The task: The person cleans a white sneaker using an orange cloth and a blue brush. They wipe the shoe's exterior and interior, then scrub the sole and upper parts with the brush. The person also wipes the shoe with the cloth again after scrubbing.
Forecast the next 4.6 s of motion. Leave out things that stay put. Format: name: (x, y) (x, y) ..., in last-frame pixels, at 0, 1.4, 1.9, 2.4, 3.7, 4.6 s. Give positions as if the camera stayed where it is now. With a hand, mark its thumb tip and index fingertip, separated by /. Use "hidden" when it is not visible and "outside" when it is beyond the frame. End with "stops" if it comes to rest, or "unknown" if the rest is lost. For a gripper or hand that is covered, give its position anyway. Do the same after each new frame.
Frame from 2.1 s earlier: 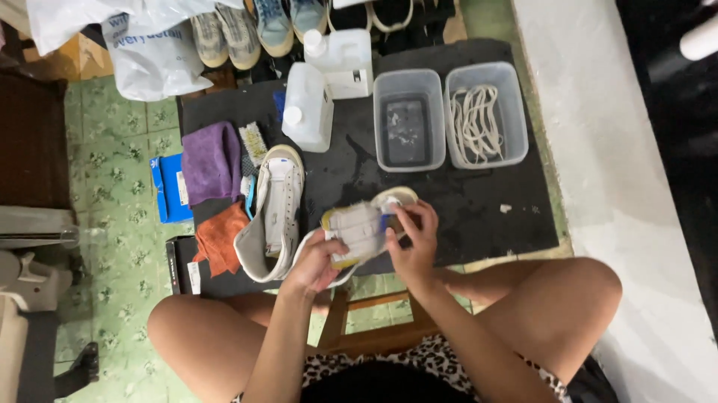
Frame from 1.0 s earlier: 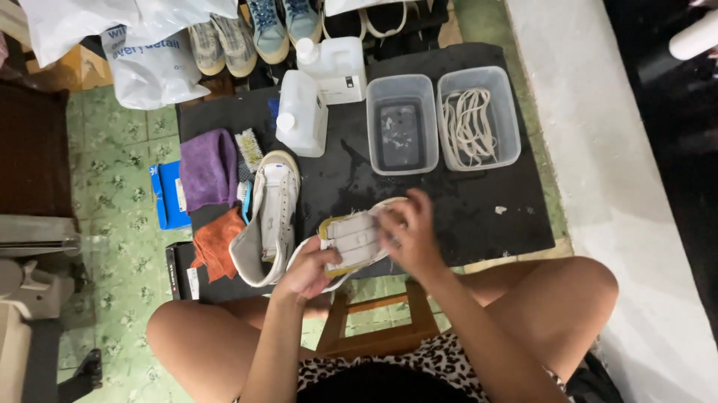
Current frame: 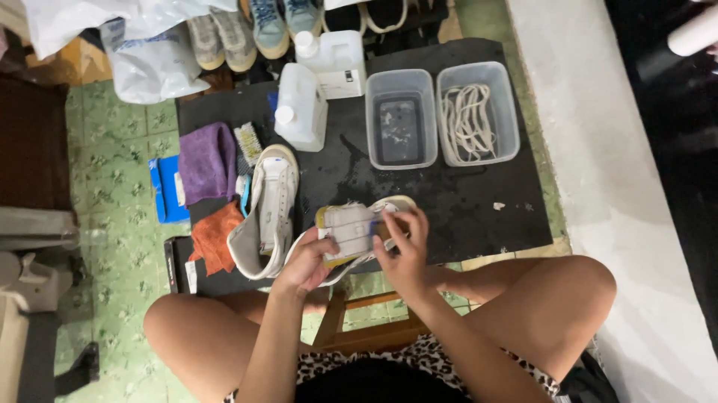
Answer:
white high-top sneaker: (349, 237) (353, 233) (348, 238) (353, 242) (351, 248) (352, 252)
blue-bristled wooden brush: (385, 228) (406, 191) (458, 190) (406, 216) (395, 218) (403, 217)
left hand: (337, 253)/(346, 225) (353, 235)/(356, 198) (393, 210)/(407, 191) (394, 212)/(386, 211) (419, 276)/(414, 246) (378, 227)/(374, 206)
right hand: (376, 236)/(383, 214) (402, 202)/(407, 182) (460, 195)/(469, 175) (389, 233)/(389, 207) (382, 235)/(389, 208) (392, 219)/(392, 196)

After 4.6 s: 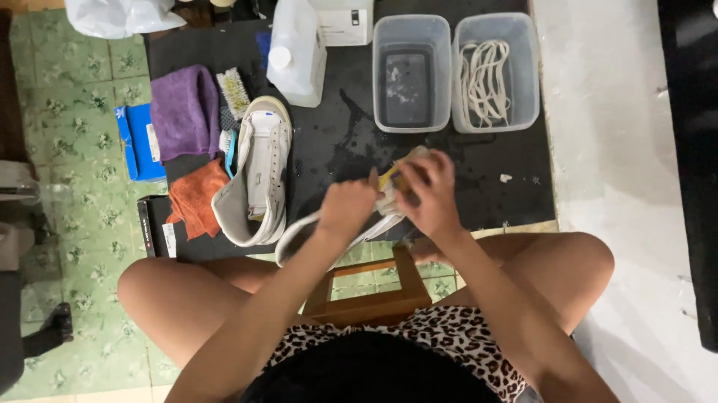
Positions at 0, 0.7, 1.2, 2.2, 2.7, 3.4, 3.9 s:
blue-bristled wooden brush: (408, 188) (423, 186) (416, 187) (410, 196) (409, 192) (405, 184) (401, 191)
left hand: (379, 198)/(376, 175) (397, 217)/(383, 165) (385, 212)/(361, 168) (389, 210)/(396, 167) (389, 213)/(399, 166) (398, 219)/(393, 155) (365, 203)/(378, 151)
right hand: (396, 190)/(398, 165) (407, 188)/(409, 165) (404, 189)/(404, 165) (396, 208)/(392, 195) (395, 211)/(386, 193) (388, 198)/(379, 180) (389, 204)/(384, 177)

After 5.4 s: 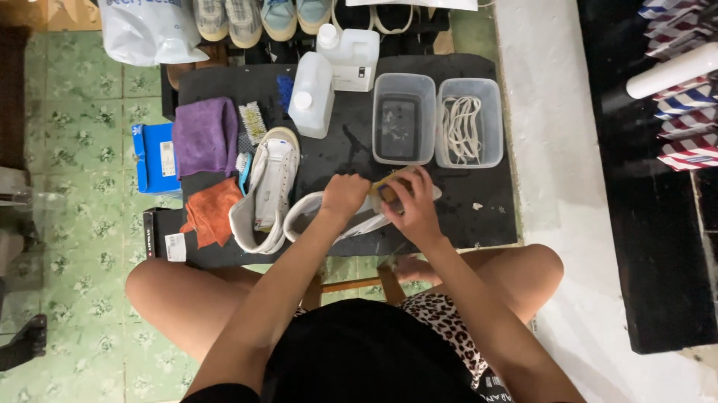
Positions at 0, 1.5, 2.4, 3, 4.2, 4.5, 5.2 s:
blue-bristled wooden brush: (392, 193) (410, 195) (419, 197) (424, 205) (417, 185) (423, 183) (409, 190)
left hand: (356, 187)/(356, 198) (381, 197)/(382, 186) (377, 195)/(390, 190) (382, 211)/(390, 183) (382, 213)/(379, 188) stops
right hand: (384, 203)/(388, 181) (396, 198)/(400, 180) (408, 196)/(416, 179) (410, 205)/(419, 191) (404, 186)/(413, 168) (408, 185)/(420, 168) (393, 195)/(400, 178)

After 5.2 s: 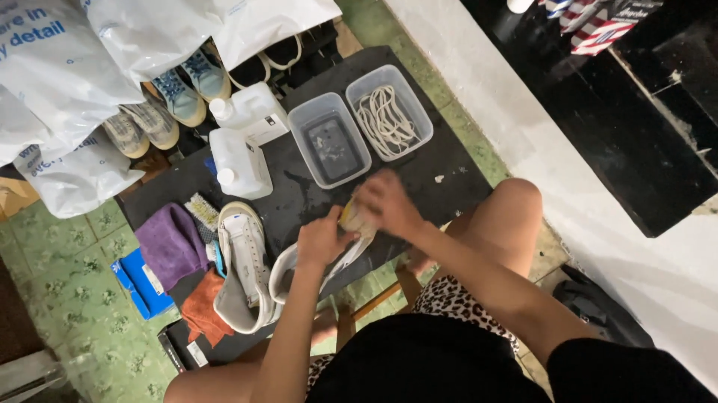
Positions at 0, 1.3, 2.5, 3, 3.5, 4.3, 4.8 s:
blue-bristled wooden brush: (370, 201) (372, 196) (369, 231) (358, 229) (360, 225) (360, 228) (363, 215)
left hand: (355, 236)/(341, 218) (339, 224)/(343, 215) stops
right hand: (358, 214)/(357, 196) (362, 201)/(361, 184) (355, 246)/(348, 230) (347, 244)/(340, 228) (353, 239)/(343, 226) (348, 243)/(341, 226) (354, 227)/(345, 210)

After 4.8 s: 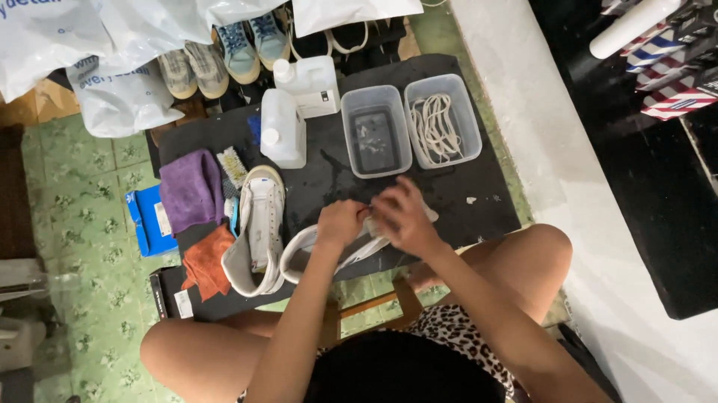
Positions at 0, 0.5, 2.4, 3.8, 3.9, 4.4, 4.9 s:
blue-bristled wooden brush: (387, 213) (397, 224) (395, 216) (404, 205) (388, 221) (418, 220) (438, 208)
left hand: (365, 211)/(363, 216) (364, 209)/(366, 213) (326, 369)/(327, 354) (366, 236)/(358, 215) (366, 237)/(359, 215) (365, 236)/(360, 215) (389, 211)/(387, 197)
right hand: (375, 222)/(372, 202) (383, 228)/(385, 217) (384, 224)/(387, 207) (390, 205)/(392, 188) (371, 232)/(367, 214) (406, 225)/(408, 210) (428, 213)/(440, 198)

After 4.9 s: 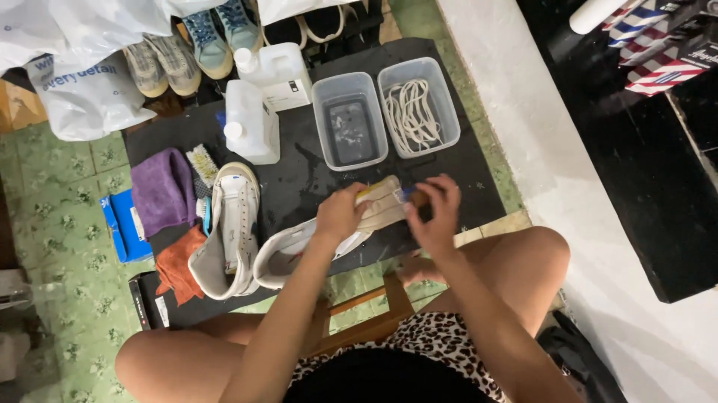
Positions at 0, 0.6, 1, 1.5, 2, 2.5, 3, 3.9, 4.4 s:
blue-bristled wooden brush: (417, 198) (376, 218) (394, 222) (372, 209) (363, 216) (427, 210) (381, 246) (378, 227) (405, 199)
left hand: (368, 203)/(366, 189) (357, 203)/(364, 191) (358, 203)/(363, 192) (326, 200)/(327, 190) (309, 224)/(315, 218) (306, 218)/(310, 214) (305, 219)/(311, 214) (306, 241)/(301, 203) (303, 277)/(313, 274)
right hand: (407, 204)/(418, 187) (370, 212)/(372, 196) (380, 223)/(383, 208) (361, 213)/(362, 198) (351, 219)/(352, 207) (447, 192)/(436, 197) (404, 226)/(361, 209) (399, 201)/(369, 215) (409, 205)/(403, 196)

